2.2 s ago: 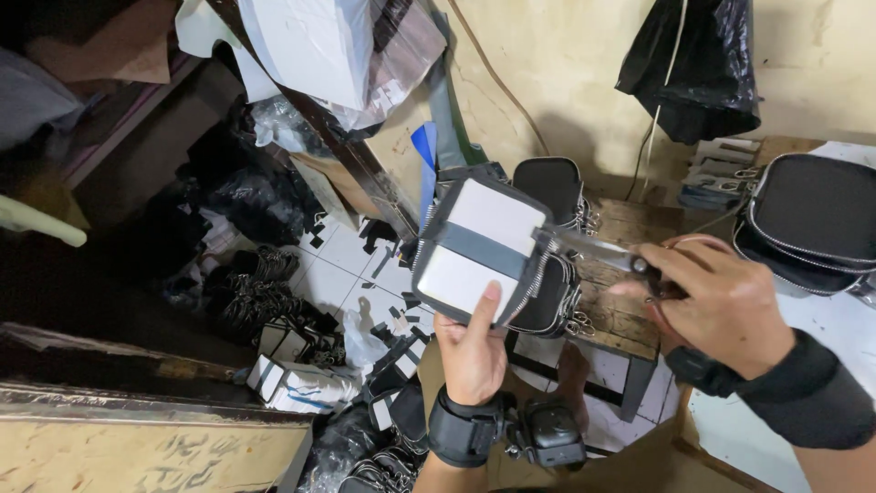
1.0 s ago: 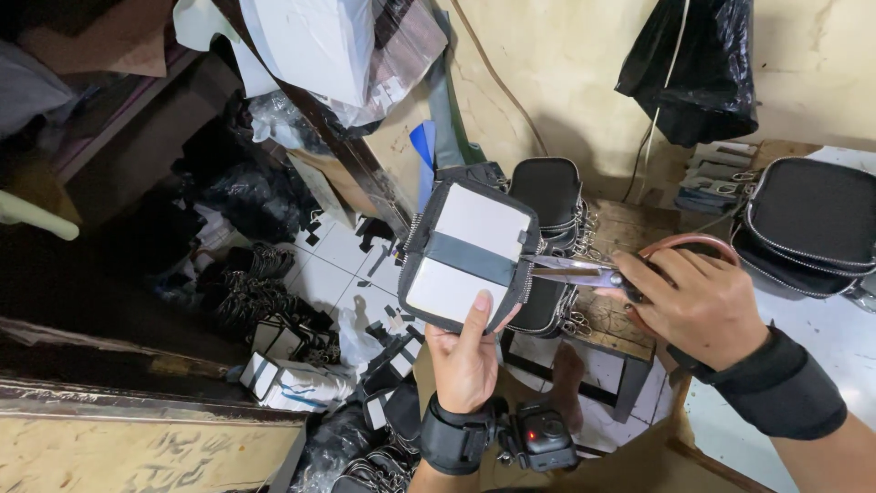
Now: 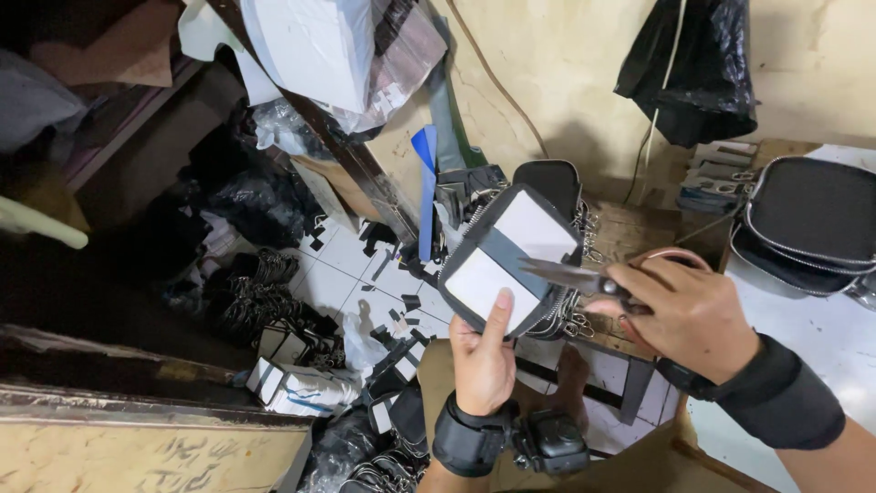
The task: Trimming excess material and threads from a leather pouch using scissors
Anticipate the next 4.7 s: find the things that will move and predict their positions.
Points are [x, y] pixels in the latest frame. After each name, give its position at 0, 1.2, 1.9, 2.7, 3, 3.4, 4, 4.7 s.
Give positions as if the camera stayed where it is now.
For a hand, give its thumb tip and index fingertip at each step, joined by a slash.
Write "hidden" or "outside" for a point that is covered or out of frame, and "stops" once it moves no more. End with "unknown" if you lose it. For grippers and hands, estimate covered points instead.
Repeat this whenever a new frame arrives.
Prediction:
large scissors with reddish handles: [608, 286] [605, 290] [598, 289] [597, 290] [629, 277] [614, 286] [606, 291] [677, 252]
black zippered pouch with white panels: [509, 262] [538, 266] [536, 270] [537, 276] [534, 273] [539, 277] [542, 286] [510, 263]
left hand: [501, 303]/[500, 285] [546, 314]/[548, 304] [546, 314]/[546, 301] [547, 319]/[545, 308] [530, 318]/[525, 297] [529, 326]/[525, 306] [541, 334]/[541, 316] [499, 302]/[495, 282]
right hand: [590, 305]/[622, 282] [608, 301]/[616, 268] [610, 301]/[611, 270] [602, 300]/[611, 267] [628, 287]/[649, 280] [628, 297]/[627, 264] [626, 304]/[619, 268] [672, 260]/[685, 247]

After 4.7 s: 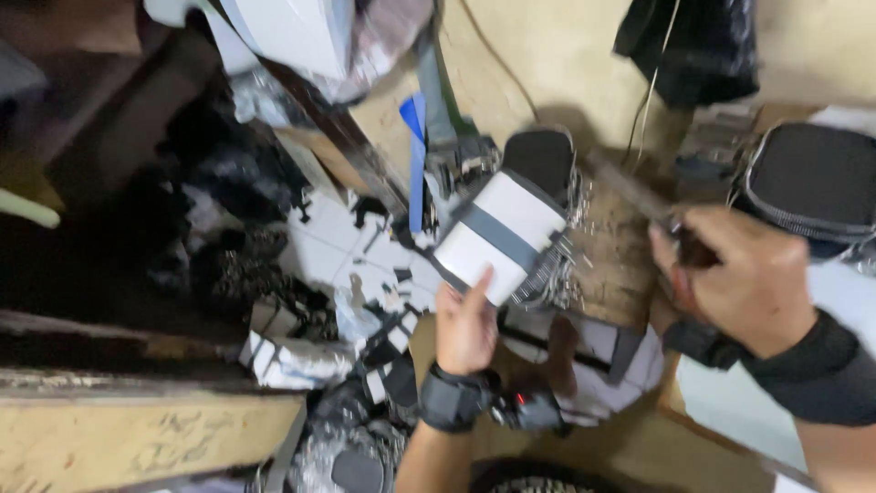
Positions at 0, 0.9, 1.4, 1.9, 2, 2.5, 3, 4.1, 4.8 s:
large scissors with reddish handles: [671, 223] [702, 198] outside outside outside [695, 176] [628, 230] [615, 253] [625, 259]
black zippered pouch with white panels: [498, 238] [519, 254] hidden hidden hidden [527, 269] hidden hidden hidden
black zippered pouch with white panels: [814, 171] [814, 171] [814, 171] [784, 127] [828, 117] [544, 178] [539, 266] [544, 266] [533, 268]
left hand: [486, 279]/[483, 258] [481, 290]/[512, 258] [666, 215]/[702, 171] [703, 180]/[730, 172] [725, 134]/[731, 124] [462, 231]/[463, 229] [501, 281]/[497, 261] [518, 287]/[515, 266] [511, 278]/[509, 268]
right hand: [666, 231]/[679, 217] [693, 207]/[710, 197] outside outside outside [655, 200]/[679, 167] [600, 260]/[620, 210] [615, 256]/[628, 218] [613, 281]/[644, 253]

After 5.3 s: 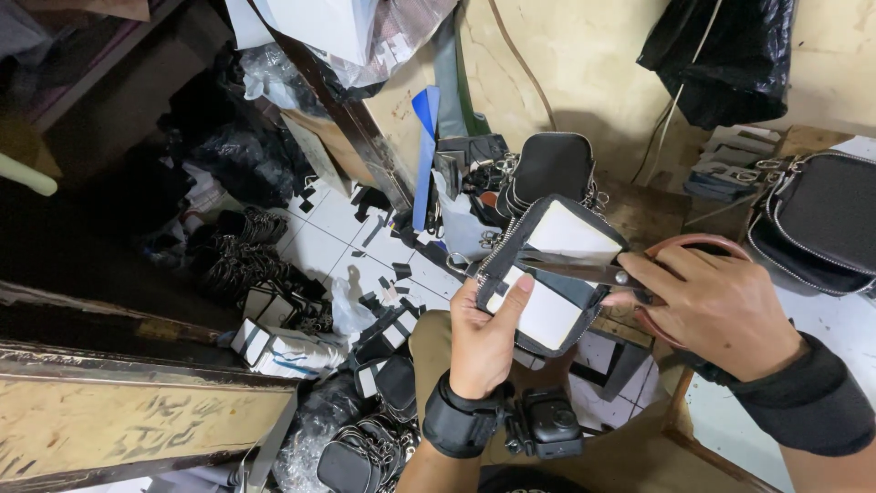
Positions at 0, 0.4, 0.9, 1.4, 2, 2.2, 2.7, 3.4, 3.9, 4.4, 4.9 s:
large scissors with reddish handles: [620, 278] [612, 279] [606, 279] [656, 251] [665, 271] [662, 272] [657, 267] [648, 260] [633, 271] [630, 279] [624, 277]
black zippered pouch with white panels: [550, 275] [554, 275] [555, 275] [558, 273] [581, 285] [583, 286] [585, 288] [541, 293] [532, 302] [514, 307] [515, 310]
left hand: [524, 285]/[521, 273] [530, 287]/[526, 270] [528, 285]/[527, 270] [518, 285]/[515, 264] [538, 298]/[526, 266] [536, 288]/[485, 224] [499, 264]/[484, 235] [507, 273]/[505, 240] [507, 279]/[510, 243] [500, 282]/[507, 250] [500, 287]/[510, 253]
right hand: [611, 301]/[633, 258] [607, 299]/[626, 256] [600, 299]/[621, 256] [637, 278]/[667, 238] [634, 279]/[648, 256] [634, 284]/[648, 262] [634, 286]/[645, 264] [638, 280]/[673, 252] [646, 282]/[648, 247] [648, 283]/[646, 252] [643, 281]/[640, 253]

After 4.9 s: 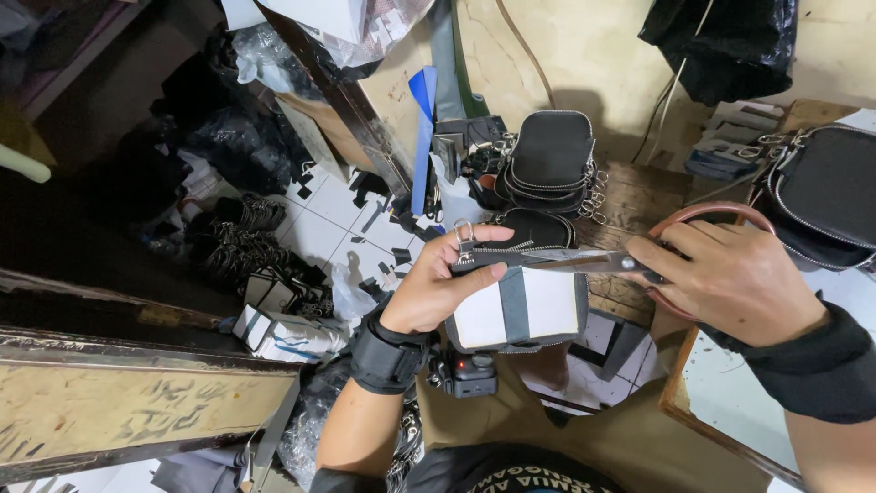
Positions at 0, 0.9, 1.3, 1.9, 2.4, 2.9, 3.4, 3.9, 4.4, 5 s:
large scissors with reddish handles: [627, 263] [645, 248] [690, 231] [641, 249] [616, 262] [609, 262] [628, 249] [636, 244] [602, 267] [615, 259]
black zippered pouch with white panels: [516, 300] [530, 282] [579, 261] [474, 216] [466, 218] [466, 217] [466, 219] [468, 220] [470, 221] [464, 230]
left hand: [500, 275]/[510, 240] [492, 254]/[494, 219] [515, 256]/[513, 214] [485, 262]/[480, 233] [485, 264]/[478, 240] [488, 262]/[480, 241] [482, 268]/[475, 229] [490, 267]/[487, 233] [487, 272]/[478, 241] [482, 263]/[468, 238]
right hand: [646, 267]/[643, 238] [615, 286]/[643, 239] [651, 248]/[658, 239] [627, 263]/[664, 247] [633, 277]/[628, 233] [633, 284]/[624, 238] [634, 262]/[652, 243] [643, 255]/[655, 218] [623, 276]/[619, 240] [636, 270]/[631, 231]

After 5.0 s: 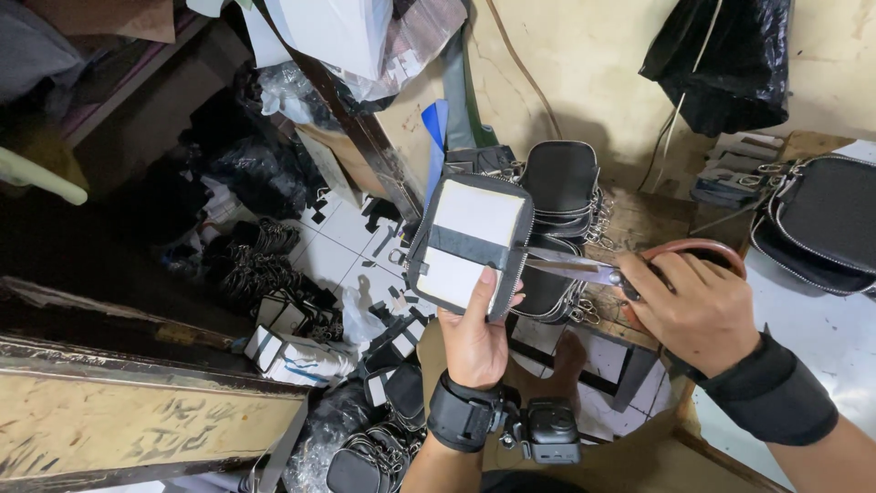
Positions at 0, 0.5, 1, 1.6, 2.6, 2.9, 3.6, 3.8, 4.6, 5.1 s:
large scissors with reddish handles: [615, 277] [705, 220] [756, 196] outside outside outside [709, 242] [662, 273] [635, 280] [632, 282]
black zippered pouch with white panels: [469, 246] [546, 264] [539, 258] [528, 251] [552, 286] stops
black zippered pouch with white panels: [829, 211] [829, 211] [829, 211] hidden [822, 145] [730, 130] [549, 225] [505, 218] [513, 222] [520, 220]
left hand: [487, 279]/[475, 255] [485, 302]/[524, 256] [506, 273]/[520, 246] [505, 271]/[536, 233] [743, 151]/[735, 141] [603, 163]/[594, 168] [500, 253]/[506, 236] [462, 252]/[468, 234] [470, 251]/[478, 233] [473, 249]/[480, 230]
right hand: [636, 288]/[629, 250] [689, 221]/[715, 204] [727, 192]/[769, 178] [839, 143]/outside outside [820, 147]/outside [675, 273]/[710, 228] [652, 293]/[690, 281] [635, 290]/[641, 251] [648, 292]/[639, 256]

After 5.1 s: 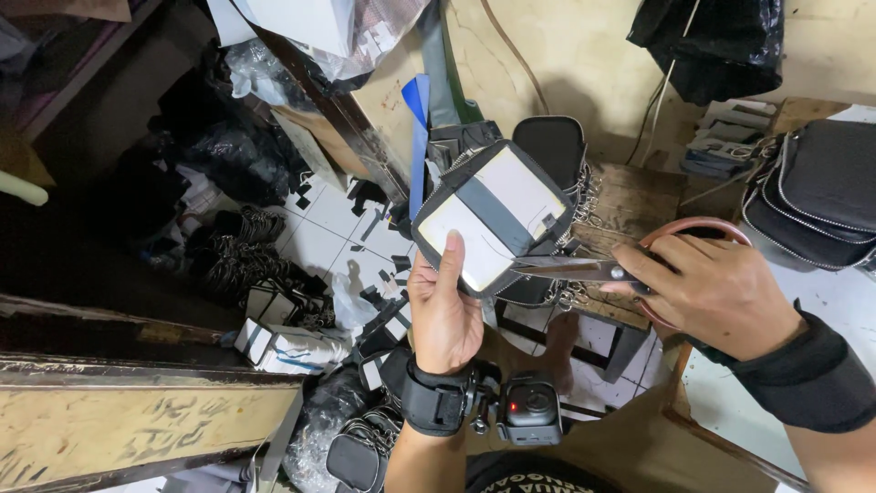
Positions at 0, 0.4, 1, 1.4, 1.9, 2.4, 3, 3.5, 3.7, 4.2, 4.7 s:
large scissors with reddish handles: [616, 271] [621, 273] [615, 280] [613, 280] [636, 250] [622, 251] [606, 263] [602, 259] [602, 250] [638, 228] [634, 230]
black zippered pouch with white panels: [494, 216] [493, 222] [508, 232] [507, 233] [472, 216] [463, 218] [460, 225] [480, 225] [479, 207] [448, 203] [419, 202]
left hand: [449, 245]/[457, 224] [449, 243]/[458, 225] [463, 235]/[474, 220] [461, 234]/[474, 222] [431, 243]/[439, 220] [423, 266]/[429, 235] [427, 275]/[431, 240] [443, 274]/[454, 234] [439, 256]/[455, 219] [421, 227]/[418, 210] [397, 221]/[394, 210]
right hand: [632, 282]/[622, 244] [640, 278]/[631, 240] [621, 284]/[622, 248] [616, 287]/[623, 255] [623, 271]/[651, 245] [611, 262]/[639, 234] [597, 272]/[618, 242] [591, 271]/[615, 244] [584, 269]/[622, 241] [616, 249]/[648, 227] [623, 255]/[646, 227]

